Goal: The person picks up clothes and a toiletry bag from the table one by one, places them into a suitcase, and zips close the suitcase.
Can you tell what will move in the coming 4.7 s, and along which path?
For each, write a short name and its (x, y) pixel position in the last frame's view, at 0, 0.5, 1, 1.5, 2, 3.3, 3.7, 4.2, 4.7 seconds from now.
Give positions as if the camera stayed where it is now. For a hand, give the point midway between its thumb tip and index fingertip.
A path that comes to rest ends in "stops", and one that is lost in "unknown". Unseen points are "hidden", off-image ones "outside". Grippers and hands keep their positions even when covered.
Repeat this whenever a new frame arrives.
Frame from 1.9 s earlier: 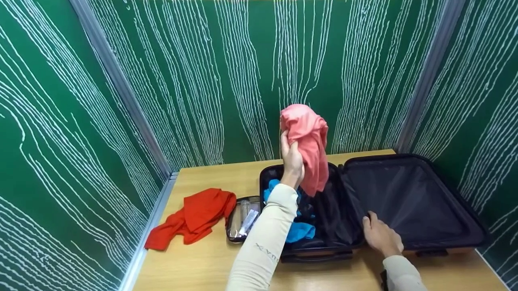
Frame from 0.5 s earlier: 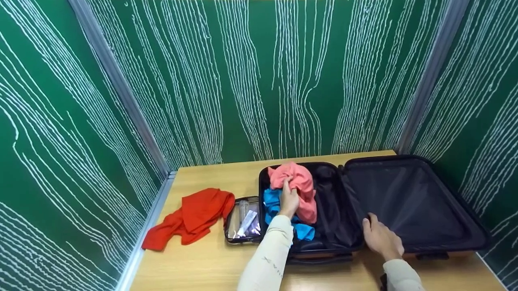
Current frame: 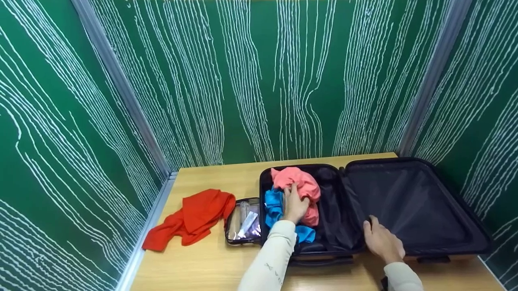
red garment: (193, 217) (193, 217) (193, 217) (193, 217) (193, 217) (186, 228) (185, 234) (185, 238) (190, 243)
left hand: (313, 188) (323, 202) (321, 210) (293, 192) unknown

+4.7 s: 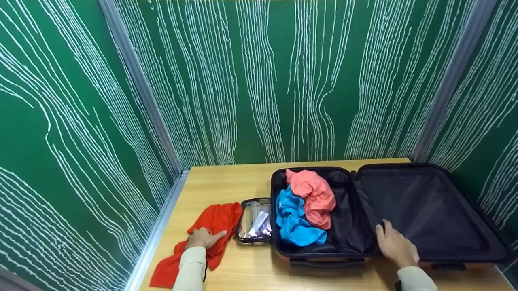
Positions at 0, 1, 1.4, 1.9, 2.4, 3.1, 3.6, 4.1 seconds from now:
red garment: (202, 239) (210, 238) (212, 238) stops

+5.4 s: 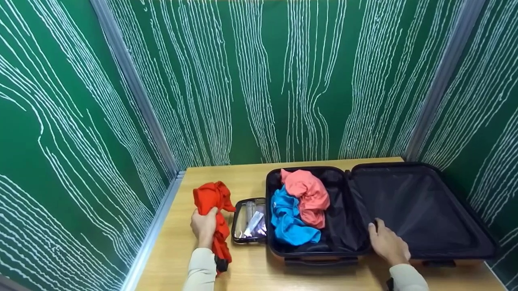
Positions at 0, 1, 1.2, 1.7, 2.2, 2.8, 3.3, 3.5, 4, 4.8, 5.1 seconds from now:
red garment: (215, 217) (232, 208) (235, 207) (241, 206) (247, 206) (254, 205) (260, 204) (262, 203) (268, 202) (278, 202) (281, 201)
left hand: (222, 207) (240, 200) (242, 199) (248, 199) (254, 198) (262, 195) (268, 194) (270, 194) (276, 192) (287, 190) (290, 188)

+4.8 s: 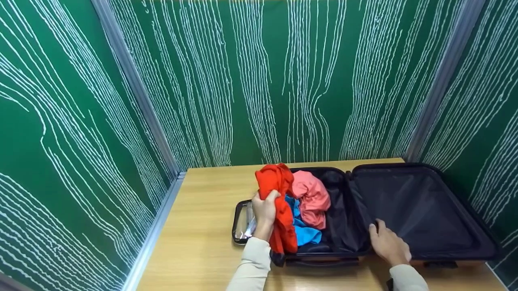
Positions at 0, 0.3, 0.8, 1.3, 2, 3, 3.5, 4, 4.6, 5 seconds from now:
red garment: (278, 202) (282, 201) (291, 198) (302, 198) (322, 198) (338, 209) (338, 217) (339, 225) stops
left hand: (288, 190) (291, 189) (299, 185) (311, 181) (330, 181) (347, 196) (347, 210) (349, 228) (335, 248) (333, 236)

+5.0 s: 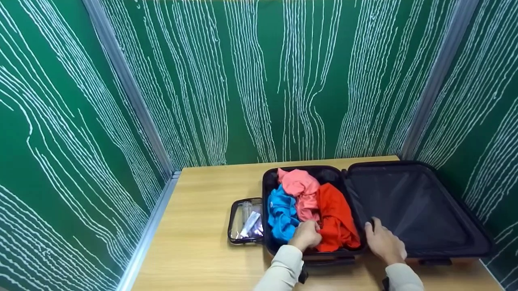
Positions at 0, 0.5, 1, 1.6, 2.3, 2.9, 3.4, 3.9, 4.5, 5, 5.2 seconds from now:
left hand: (330, 235) (338, 235) (329, 226) (281, 195) (266, 218) (265, 219) (267, 222) (266, 223) (267, 228) stops

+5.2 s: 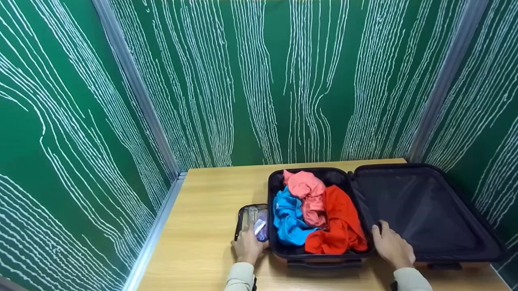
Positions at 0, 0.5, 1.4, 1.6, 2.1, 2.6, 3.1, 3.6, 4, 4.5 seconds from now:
clear toiletry bag with black trim: (253, 225) (252, 225) (252, 223) (252, 223) (252, 222) (251, 221) (251, 219) (250, 217) (250, 213) (252, 206)
left hand: (272, 231) (272, 230) (270, 228) (270, 228) (269, 227) (267, 226) (264, 224) (261, 221) (259, 215) (261, 209)

